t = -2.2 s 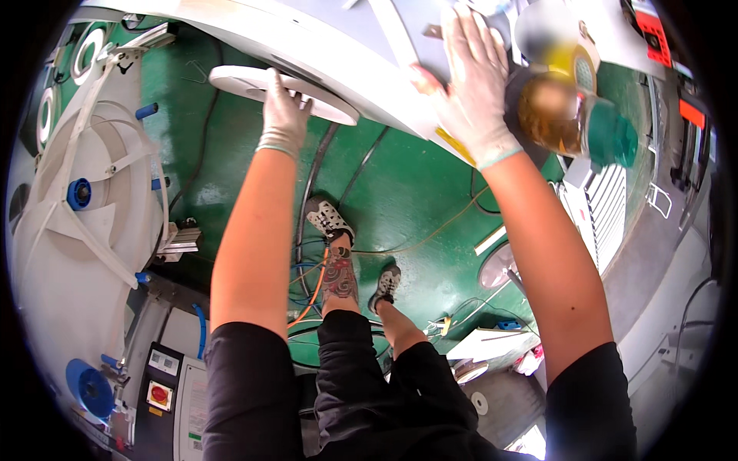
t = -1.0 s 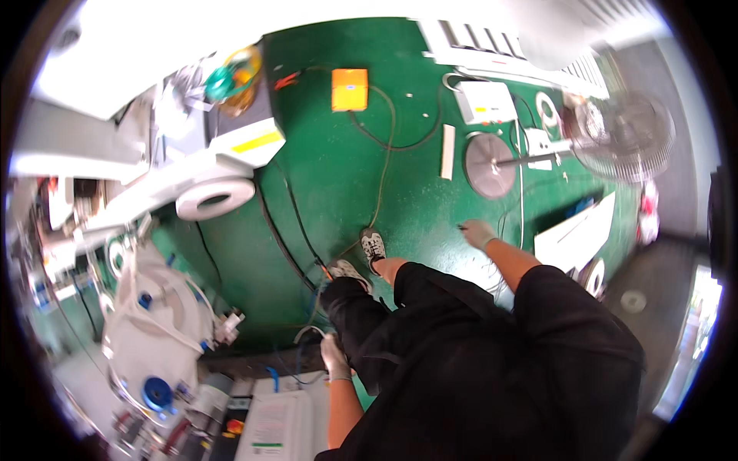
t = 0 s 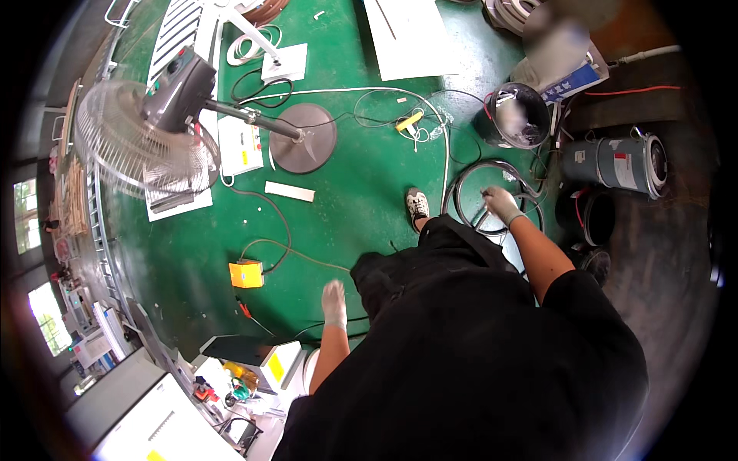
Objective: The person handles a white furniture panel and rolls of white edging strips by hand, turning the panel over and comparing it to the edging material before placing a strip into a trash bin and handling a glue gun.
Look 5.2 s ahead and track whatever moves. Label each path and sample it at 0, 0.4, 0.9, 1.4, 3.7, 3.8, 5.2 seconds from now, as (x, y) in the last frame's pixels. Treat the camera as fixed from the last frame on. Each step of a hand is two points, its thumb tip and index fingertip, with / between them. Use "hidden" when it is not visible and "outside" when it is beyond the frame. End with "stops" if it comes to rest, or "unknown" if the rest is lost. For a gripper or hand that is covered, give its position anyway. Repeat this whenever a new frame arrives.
yellow power strip with cords: (409, 121) (409, 121) (423, 122) (407, 143) outside outside (341, 125)
small metal blade: (483, 194) (472, 148) hidden hidden hidden hidden hidden
clear plastic scrap: (444, 116) (444, 116) (454, 111) (463, 98) hidden hidden hidden
left hand: (333, 284)/(339, 283) (400, 146)/(399, 145) (414, 135)/(410, 123) (399, 156)/(395, 153) (356, 50)/(366, 57) (348, 55)/(351, 60) (332, 123)/(327, 127)
right hand: (485, 196)/(484, 196) (466, 152)/(470, 144) (463, 123)/(468, 127) (478, 120)/(476, 123) outside outside (368, 138)/(371, 137)

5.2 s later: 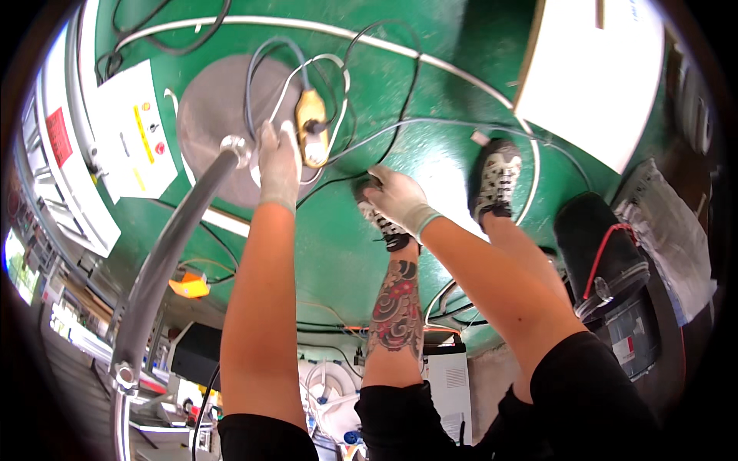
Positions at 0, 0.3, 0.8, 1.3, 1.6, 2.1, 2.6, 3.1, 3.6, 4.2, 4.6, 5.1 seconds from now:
left hand: (287, 125)/(273, 119) (352, 174)/(323, 160) (604, 140)/(565, 126) unknown
right hand: (373, 190)/(378, 175) (517, 204)/(503, 199) (637, 208)/(626, 205) unknown

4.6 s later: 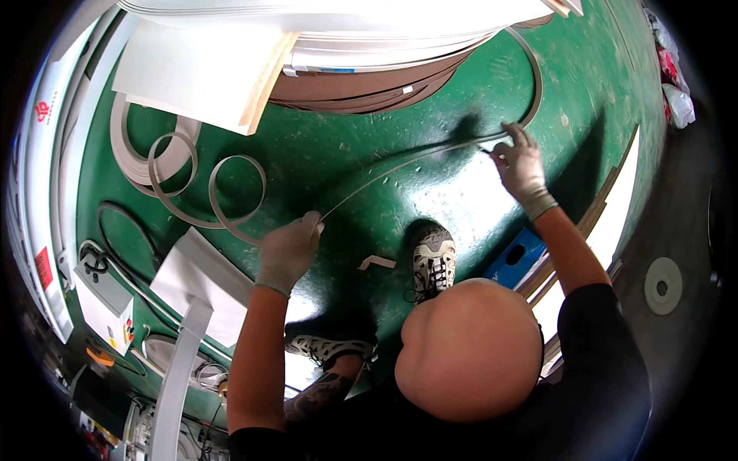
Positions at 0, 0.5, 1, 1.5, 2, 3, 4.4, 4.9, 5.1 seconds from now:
small metal blade: (487, 151) (397, 190) (396, 180) (396, 181) (386, 181) hidden (418, 192) (416, 200) (404, 202)
cut length of beige edging strip: hidden hidden hidden hidden hidden (491, 100) (521, 135) (520, 167) (520, 179)
left hand: (320, 226)/(313, 226) (358, 188)/(347, 199) (382, 188)/(375, 200) (375, 185)/(366, 194) (377, 179)/(371, 189) (354, 256)/(360, 252) (395, 235)/(386, 217) (399, 231)/(391, 220) (391, 229)/(388, 220)
right hand: (498, 157)/(501, 155) (397, 186)/(395, 192) (394, 188)/(398, 184) (396, 186)/(400, 186) (390, 187)/(397, 185) (389, 240)/(377, 232) (414, 203)/(416, 184) (412, 206)/(412, 194) (417, 202)/(410, 193)

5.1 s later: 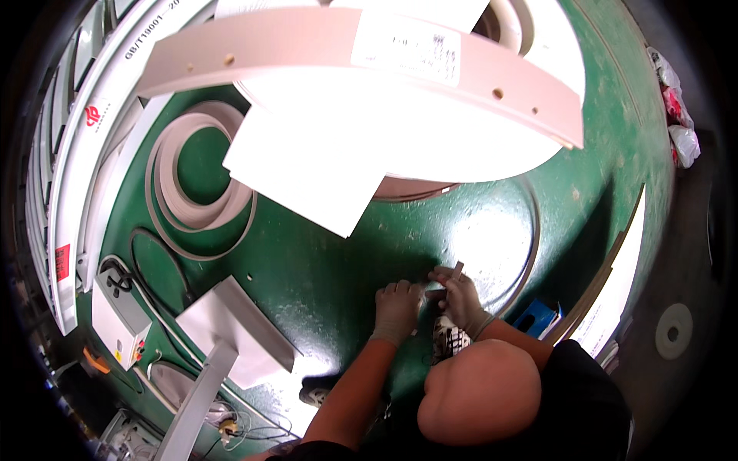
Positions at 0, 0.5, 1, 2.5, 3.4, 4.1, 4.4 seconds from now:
small metal blade: (430, 276) (403, 278) (375, 279) hidden (392, 387) outside outside
cut length of beige edging strip: (533, 256) (530, 259) (523, 275) (416, 214) (321, 336) hidden hidden
narrow furniture panel with holes and label: (375, 48) (375, 48) (375, 48) (375, 48) (384, 83) (597, 299) (566, 221)
left hand: (416, 300)/(414, 292) (406, 313)/(402, 280) (372, 289)/(371, 276) (372, 292)/(375, 285) (388, 399)/(386, 392) outside outside
right hand: (441, 277)/(435, 269) (427, 276)/(418, 268) (408, 270)/(389, 264) (402, 266)/(390, 261) (405, 101)/(426, 36) (581, 375)/(589, 355) (622, 304)/(621, 281)

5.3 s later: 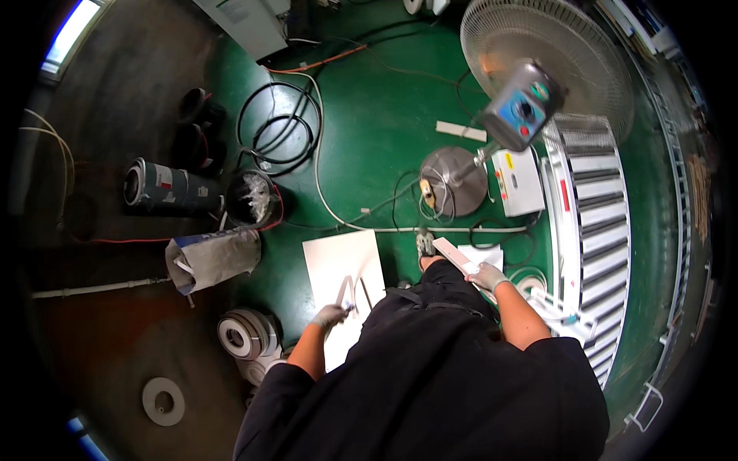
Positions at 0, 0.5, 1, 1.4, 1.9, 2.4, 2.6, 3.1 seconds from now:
cut length of beige edging strip: (347, 288) (306, 229) (325, 28) outside outside (437, 15) (451, 21) (509, 25)
narrow furniture panel with holes and label: (469, 267) (420, 173) (384, 62) (376, 8) (417, 8) (444, 33) (454, 37) (473, 31)
left hand: (348, 315)/(343, 317) (323, 231)/(325, 230) (330, 51)/(335, 50) outside outside outside/(458, 7) (480, 10)/(477, 18) (498, 8)/(501, 19)
right hand: (462, 280)/(475, 274) (416, 167)/(427, 173) (375, 38)/(376, 47) outside outside (466, 24)/(459, 20) (476, 30)/(472, 26) (520, 28)/(512, 28)

